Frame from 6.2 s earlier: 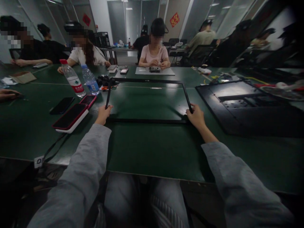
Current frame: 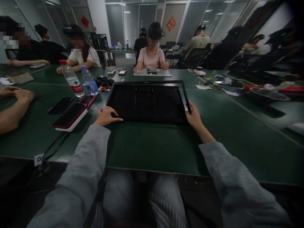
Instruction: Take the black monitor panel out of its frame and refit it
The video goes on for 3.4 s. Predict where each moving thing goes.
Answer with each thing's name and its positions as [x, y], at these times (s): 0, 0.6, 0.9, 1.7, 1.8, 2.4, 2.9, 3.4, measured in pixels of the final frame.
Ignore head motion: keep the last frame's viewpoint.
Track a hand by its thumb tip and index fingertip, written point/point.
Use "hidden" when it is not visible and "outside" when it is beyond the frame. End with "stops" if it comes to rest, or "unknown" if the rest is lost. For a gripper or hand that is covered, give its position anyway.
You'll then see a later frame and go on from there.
left hand: [123, 120]/[117, 117] [109, 108]/[108, 106] [109, 109]/[108, 107] [90, 103]/[93, 102] [89, 103]/[93, 102] [88, 101]/[93, 101] [76, 73]/[79, 71] [52, 66]/[54, 56]
right hand: [184, 109]/[187, 99] [183, 112]/[185, 103] [183, 111]/[185, 103] [92, 130]/[99, 120] [90, 131]/[98, 122] [87, 146]/[101, 134] [97, 146]/[105, 125] [99, 144]/[105, 129]

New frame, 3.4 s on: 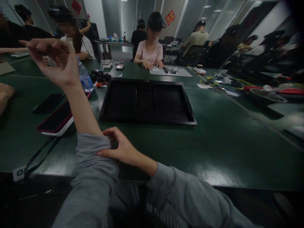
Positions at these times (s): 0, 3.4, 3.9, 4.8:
left hand: [28, 52]/[30, 38] [16, 56]/[20, 36] [108, 87]/[107, 86] [107, 104]/[105, 103]
right hand: [95, 157]/[102, 136] [94, 163]/[99, 143] [186, 108]/[202, 91] [187, 109]/[187, 102]

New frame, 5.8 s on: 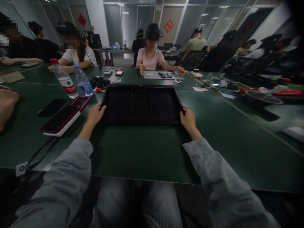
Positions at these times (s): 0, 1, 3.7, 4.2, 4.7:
black rectangular monitor frame: [142, 104] [141, 106] [233, 84] [193, 86] [150, 88]
black monitor panel: [142, 106] [142, 107] [233, 109] stops
left hand: [105, 106]/[102, 106] [100, 105]/[101, 110] [103, 108]/[104, 116] [101, 104]/[100, 103] [105, 102]/[105, 103]
right hand: [181, 112]/[181, 106] [179, 112]/[181, 108] [233, 116]/[268, 109] unknown

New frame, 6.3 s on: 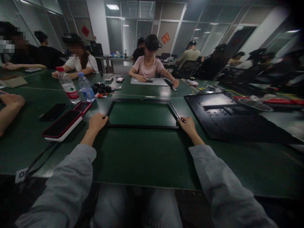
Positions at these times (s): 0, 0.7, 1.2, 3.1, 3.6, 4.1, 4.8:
black rectangular monitor frame: [143, 113] [143, 114] [145, 113] [150, 95] [150, 93] [150, 86] [148, 100]
black monitor panel: [228, 117] [228, 117] [228, 117] [227, 116] hidden hidden [146, 113]
left hand: [108, 117]/[105, 119] [115, 117]/[112, 111] [121, 124]/[118, 122] [120, 114]/[118, 114] [119, 112]/[116, 112] [117, 110]/[115, 110] [119, 115]/[116, 113]
right hand: [178, 120]/[178, 119] [178, 123]/[177, 116] [182, 121]/[181, 116] [235, 130]/[266, 127] unknown

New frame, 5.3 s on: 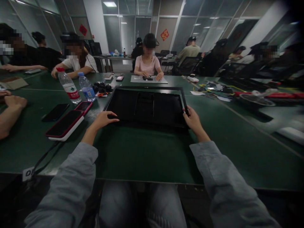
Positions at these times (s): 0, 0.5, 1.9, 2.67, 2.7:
left hand: [119, 120]/[117, 117] [119, 124]/[116, 121] [110, 114]/[107, 113] stops

